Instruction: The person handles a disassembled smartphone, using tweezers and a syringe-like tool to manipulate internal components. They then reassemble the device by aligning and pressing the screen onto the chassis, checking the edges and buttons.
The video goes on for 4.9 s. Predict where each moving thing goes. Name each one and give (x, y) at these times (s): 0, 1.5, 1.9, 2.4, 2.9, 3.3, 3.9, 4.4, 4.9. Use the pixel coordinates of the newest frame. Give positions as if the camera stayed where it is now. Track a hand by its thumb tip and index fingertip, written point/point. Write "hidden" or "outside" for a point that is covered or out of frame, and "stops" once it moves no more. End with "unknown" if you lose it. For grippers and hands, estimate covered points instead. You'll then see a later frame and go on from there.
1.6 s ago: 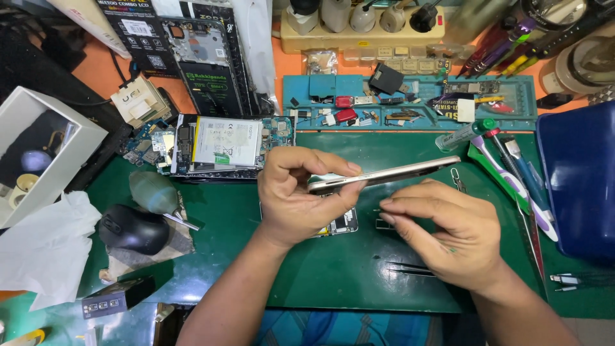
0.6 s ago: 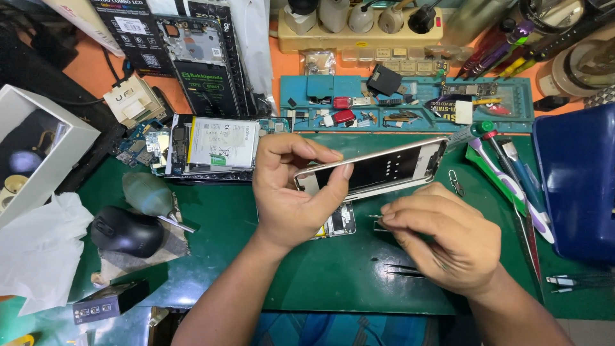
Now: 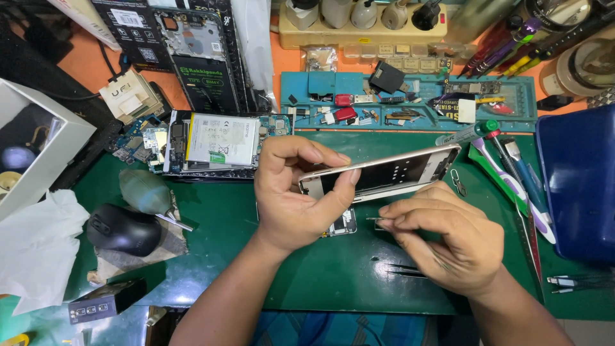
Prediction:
gold phone back cover: (379, 176) (396, 204) (395, 197) (383, 174) (379, 174) (380, 176) (382, 177) (383, 179) (363, 169)
left hand: (354, 173)/(316, 157) (368, 228)/(320, 206) (367, 213)/(320, 194) (368, 172)/(331, 151) (366, 173)/(328, 152) (368, 175)/(332, 155) (366, 178)/(323, 158) (367, 182)/(323, 162) (343, 152)/(304, 136)
right hand: (385, 226)/(399, 224) (397, 219)/(393, 218) (395, 223)/(387, 219) (367, 205)/(363, 202) (366, 205)/(356, 203) (368, 210)/(356, 203) (362, 208)/(364, 202) (362, 209)/(361, 204) (382, 231)/(389, 225)

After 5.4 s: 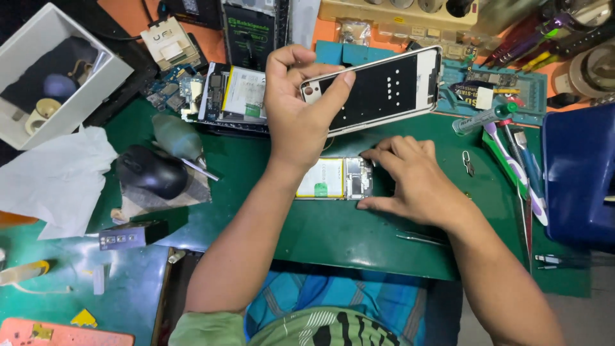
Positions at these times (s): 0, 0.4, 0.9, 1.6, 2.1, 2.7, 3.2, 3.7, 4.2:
gold phone back cover: (371, 92) (311, 121) (339, 250) (340, 306) (341, 309) (343, 309) (351, 345) outside (363, 331)
white smartphone screen assembly with battery: (325, 179) (364, 205) outside outside outside (345, 339) outside outside outside
left hand: (348, 76)/(311, 60) (275, 105)/(231, 96) (317, 232)/(302, 219) (292, 263)/(326, 268) (287, 290)/(345, 289) (325, 315)/(345, 296) outside/(346, 342) outside (339, 338)/(342, 314)
right hand: (360, 209)/(363, 154) (392, 237)/(400, 168) outside/(387, 307) outside/(418, 332) outside/(349, 330) outside/(344, 329) outside/(368, 338) outside outside/(383, 340)

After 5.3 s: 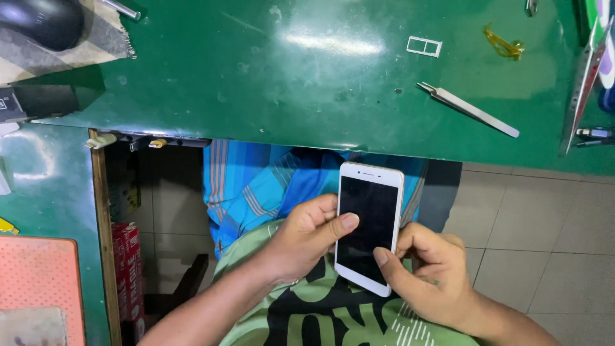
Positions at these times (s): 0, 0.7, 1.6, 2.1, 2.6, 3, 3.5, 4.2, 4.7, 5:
gold phone back cover: hidden (360, 264) (363, 271) (367, 255) (363, 250) (368, 252) (367, 255) (362, 252) (369, 266) hidden
white smartphone screen assembly with battery: (368, 228) (353, 285) (356, 277) (348, 280) (345, 275) (349, 275) (356, 258) (357, 254) (363, 266) (296, 174)
left hand: (355, 220)/(365, 214) (362, 283)/(350, 287) (364, 279)/(354, 286) (366, 259)/(343, 273) (350, 241)/(322, 248) (364, 250)/(355, 265) (361, 265)/(363, 243) (327, 261)/(341, 246) (337, 280)/(339, 258) (275, 211)/(261, 172)
right hand: (379, 251)/(396, 267) (394, 262)/(384, 254) (395, 273)/(387, 259) (392, 267)/(384, 256) (387, 255)/(371, 256) (387, 260)/(374, 259) (395, 268)/(389, 250) (399, 258)/(394, 241) (425, 267)/(421, 249) (483, 152)/(510, 119)

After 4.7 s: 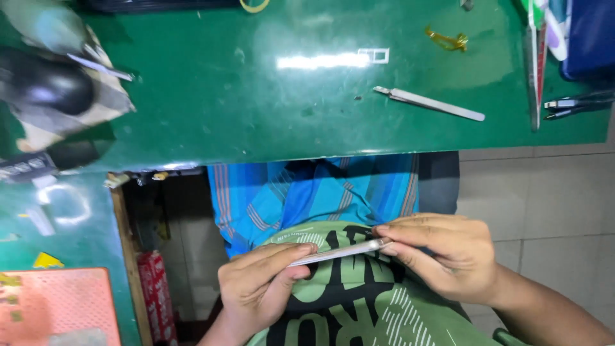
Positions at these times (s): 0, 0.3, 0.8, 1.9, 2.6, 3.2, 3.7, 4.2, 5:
gold phone back cover: (336, 254) hidden hidden hidden outside outside outside outside hidden
white smartphone screen assembly with battery: (332, 255) (262, 182) (295, 88) outside outside outside outside outside outside
silver tweezers: (430, 103) (421, 100) (498, 34) outside stops
left hand: (309, 269)/(309, 250) (244, 215)/(234, 184) (294, 73)/outside outside outside outside outside outside outside
right hand: (389, 249)/(383, 233) (422, 138)/(434, 106) (519, 40)/(521, 39) outside outside outside outside outside outside

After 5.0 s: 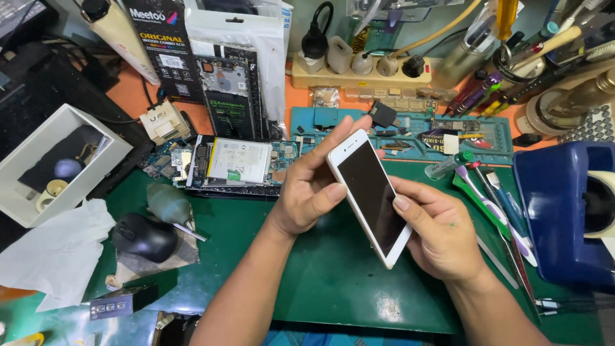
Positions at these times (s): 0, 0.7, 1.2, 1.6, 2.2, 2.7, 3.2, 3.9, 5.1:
gold phone back cover: hidden hidden hidden hidden hidden (349, 173) (384, 211) (388, 202) hidden
white smartphone screen assembly with battery: (371, 198) (366, 187) (359, 200) (360, 202) (342, 183) (340, 172) (372, 206) (371, 197) (388, 211)
left hand: (344, 187)/(349, 121) (350, 179)/(352, 114) (372, 179)/(356, 126) (373, 179)/(358, 127) (336, 158)/(321, 113) (330, 154)/(311, 118) (380, 189)/(369, 132) (379, 181)/(359, 128) (403, 214)/(405, 146)
right hand: (398, 203)/(385, 178) (395, 212)/(405, 179) (386, 222)/(396, 194) (383, 226)/(395, 198) (371, 246)/(386, 190) (367, 228)/(371, 207) (395, 210)/(387, 202) (394, 204)/(390, 199) (409, 192)/(411, 168)

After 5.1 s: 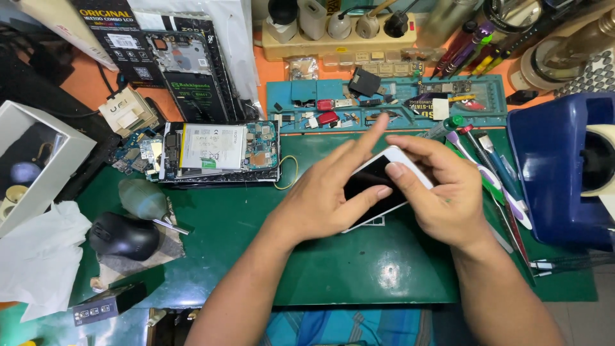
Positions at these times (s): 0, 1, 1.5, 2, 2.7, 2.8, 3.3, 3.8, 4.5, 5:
white smartphone screen assembly with battery: (370, 190) (366, 203) (374, 167) (358, 168) (359, 170) (359, 170) (357, 172) (322, 151) (368, 138) (360, 138)
white SIM card tray: (373, 222) (373, 222) (373, 222) (373, 222) (373, 222) (373, 222) (373, 222) (368, 228) (382, 197) (382, 197)
scrap of amber tape: hidden hidden hidden hidden hidden hidden hidden (426, 214) (452, 216) (454, 210)
left hand: (386, 193)/(383, 117) (379, 200)/(368, 118) (358, 148)/(354, 166) (350, 152)/(342, 160) (347, 151)/(342, 166) (347, 152)/(343, 165) (346, 154)/(341, 167) (290, 134)/(305, 151) (362, 147)/(360, 141) (359, 146)/(355, 125)
right hand: (392, 167)/(393, 140) (411, 197)/(385, 177) (420, 161)/(417, 131) (416, 169)/(411, 154) (419, 177)/(415, 153) (418, 178)/(415, 153) (417, 182)/(411, 158) (376, 235)/(379, 229) (465, 227)/(462, 218) (455, 244)/(471, 213)

